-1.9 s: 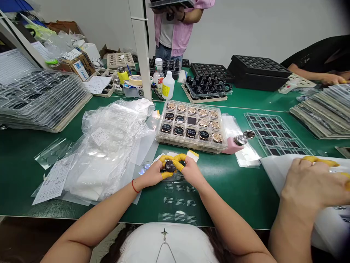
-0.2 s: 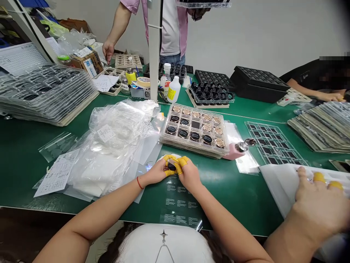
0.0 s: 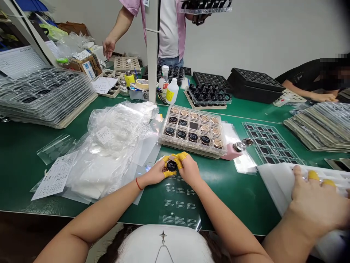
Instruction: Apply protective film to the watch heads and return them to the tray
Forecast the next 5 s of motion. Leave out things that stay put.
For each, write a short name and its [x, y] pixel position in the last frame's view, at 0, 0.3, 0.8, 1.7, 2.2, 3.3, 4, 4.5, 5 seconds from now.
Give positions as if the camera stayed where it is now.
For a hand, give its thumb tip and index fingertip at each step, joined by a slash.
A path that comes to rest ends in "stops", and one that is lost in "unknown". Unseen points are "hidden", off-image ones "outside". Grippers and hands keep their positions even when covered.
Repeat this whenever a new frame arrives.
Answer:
round watch head: [171, 166] [172, 165] [172, 166] [190, 132] [194, 125] stops
round watch head: [205, 129] [205, 129] [205, 129] [206, 128] [206, 128] [172, 168] [174, 179] [168, 166] [170, 166]
small white and yellow scraper card: [176, 158] [176, 165] [185, 162] [207, 163] stops
small white wiping cloth: [176, 159] [176, 159] [176, 159] [176, 159] [176, 159] [176, 159] [176, 159] [170, 164] [170, 159]
left hand: [178, 173]/[178, 162] [178, 173]/[178, 162] [178, 174]/[177, 163] [176, 171]/[177, 162] [176, 171]/[179, 160] [177, 176]/[178, 158] [179, 191]/[184, 171] [177, 174]/[176, 162] [176, 173]/[176, 162]
right hand: [179, 161]/[175, 159] [184, 168]/[174, 166] [187, 166]/[182, 164] [189, 133]/[188, 128] [204, 128]/[208, 127] [178, 168]/[173, 165] [182, 158]/[181, 155] [177, 167]/[175, 168] [174, 166]/[170, 166]

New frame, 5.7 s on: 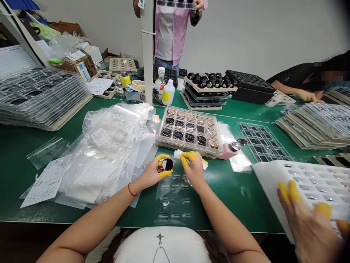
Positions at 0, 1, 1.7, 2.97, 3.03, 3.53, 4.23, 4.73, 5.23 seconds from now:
round watch head: [167, 164] [158, 156] [170, 168] stops
clear printed protective film sheet: [174, 199] [172, 188] [165, 200] stops
small white and yellow scraper card: [205, 164] [205, 164] [205, 164] [205, 164] [205, 164] [188, 165] [171, 166] [173, 172] [203, 166]
left hand: [172, 172]/[169, 159] [165, 161]/[164, 155] [174, 177]/[174, 163] [175, 177]/[175, 165] [175, 177]/[175, 165] [174, 175]/[174, 162] [174, 176]/[175, 164] stops
right hand: [183, 157]/[181, 155] [184, 163]/[184, 159] [173, 164]/[172, 165] stops

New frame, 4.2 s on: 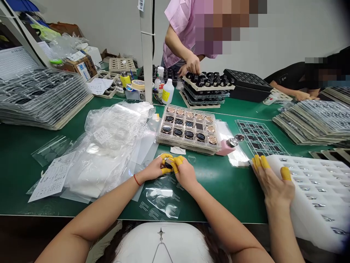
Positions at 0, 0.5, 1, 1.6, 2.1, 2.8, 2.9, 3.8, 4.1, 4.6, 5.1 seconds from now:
round watch head: [168, 164] [169, 164] [170, 165] [201, 121] [200, 126] stops
round watch head: [211, 129] [211, 129] [211, 129] [211, 128] [212, 128] [170, 163] [170, 164] [165, 166] [167, 161] [161, 153] [161, 154]
clear printed protective film sheet: [162, 196] [162, 196] [162, 196] [162, 196] [162, 196] [162, 196] [162, 196] [162, 196] [162, 196] [162, 196] [170, 187]
small white and yellow scraper card: [171, 161] [174, 166] [202, 162] [204, 163] stops
small white wiping cloth: [178, 150] [178, 150] [178, 150] [178, 150] [178, 150] [178, 150] [178, 150] [161, 161] [159, 154] [172, 151] [174, 150]
left hand: [174, 170]/[175, 159] [174, 172]/[175, 161] [173, 172]/[176, 160] [172, 166]/[173, 157] [174, 165]/[174, 159] [174, 170]/[174, 153] [174, 170]/[175, 157] [172, 168]/[171, 158] [172, 167]/[169, 157] [168, 157]/[159, 146] [168, 161]/[161, 150]
right hand: [172, 165]/[169, 162] [174, 171]/[167, 169] [202, 161]/[201, 158] [204, 119]/[203, 117] [210, 126]/[212, 125] [172, 159]/[170, 159] [176, 158]/[175, 159] [165, 161]/[162, 161] [166, 158]/[165, 156] [171, 159]/[175, 147] [175, 168]/[170, 167]

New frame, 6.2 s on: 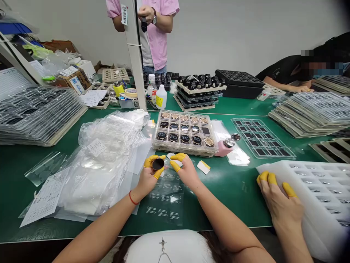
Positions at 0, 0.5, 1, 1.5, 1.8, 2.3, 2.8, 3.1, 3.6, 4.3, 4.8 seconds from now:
round watch head: [157, 164] [159, 165] [152, 159] [164, 169] [164, 170] [165, 170] [164, 170] [164, 167] [165, 166] [167, 164] [162, 166]
clear printed protective film sheet: [166, 192] [164, 194] [164, 199] [174, 201] [174, 202] [175, 202] [175, 202] [173, 207] stops
small white and yellow scraper card: [203, 167] [203, 167] [203, 167] [203, 167] [203, 167] [203, 167] [203, 167] [201, 164] [189, 159] [167, 156] [168, 158]
left hand: [164, 168]/[157, 158] [164, 169]/[159, 159] [160, 163]/[152, 154] [168, 176]/[168, 162] [170, 177]/[170, 163] [169, 177]/[169, 163] [169, 177]/[170, 164] [168, 174]/[166, 161] [170, 172]/[167, 160] [172, 170]/[167, 158] [170, 172]/[168, 160]
right hand: [173, 164]/[168, 160] [171, 166]/[166, 163] [171, 165]/[166, 166] [172, 162]/[172, 164] [169, 165]/[168, 167] [170, 166]/[169, 168] [169, 167]/[168, 168] [193, 161]/[194, 157] [188, 162]/[187, 152] [170, 160]/[167, 156] [171, 165]/[163, 163]

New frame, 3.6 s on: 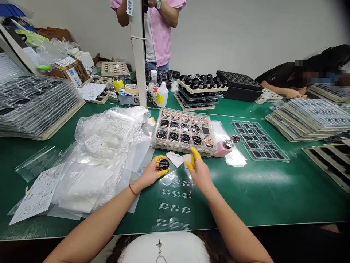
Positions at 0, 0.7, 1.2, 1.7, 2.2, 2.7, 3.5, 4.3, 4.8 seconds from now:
round watch head: [164, 164] [167, 163] [161, 165] [160, 167] [164, 167] [206, 129] hidden [206, 131] [206, 131]
round watch head: [205, 121] [205, 121] [205, 121] [205, 121] [205, 121] [202, 125] [195, 137] [165, 169] [162, 169]
small white and yellow scraper card: [188, 159] [168, 155] [167, 157] [183, 163] [202, 166] stops
small white wiping cloth: [175, 159] [175, 159] [175, 159] [175, 159] [175, 159] [175, 159] [175, 159] [175, 159] [163, 168]
left hand: [169, 171]/[166, 159] [171, 169]/[166, 157] [169, 171]/[167, 159] [167, 173]/[165, 159] [168, 174]/[168, 160] [167, 175]/[172, 167] [169, 171]/[171, 164] stops
right hand: [188, 161]/[187, 151] [169, 159]/[167, 155] [170, 164]/[163, 162] [187, 164]/[186, 157] [171, 165]/[168, 156] [211, 125]/[208, 123] [189, 136]/[187, 133] [188, 161]/[186, 160] [166, 171]/[164, 171]

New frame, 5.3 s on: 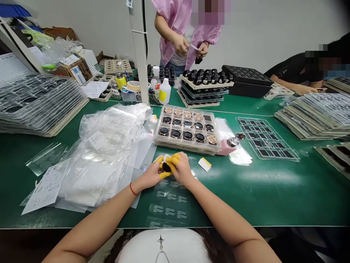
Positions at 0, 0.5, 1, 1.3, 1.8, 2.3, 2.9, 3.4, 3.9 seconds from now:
round watch head: [167, 167] [156, 154] [158, 156] [160, 157] [168, 167] stops
clear printed protective film sheet: [169, 205] [169, 185] [170, 179] [170, 181] [172, 198] stops
small white wiping cloth: [167, 159] [177, 154] stops
left hand: [172, 173]/[171, 163] [163, 159]/[156, 147] [164, 162]/[158, 149] [165, 163]/[160, 151] [173, 175]/[173, 162] stops
right hand: [168, 163]/[164, 164] [178, 167]/[175, 154] [184, 158]/[181, 150] [187, 158]/[185, 157] [171, 163]/[172, 165] stops

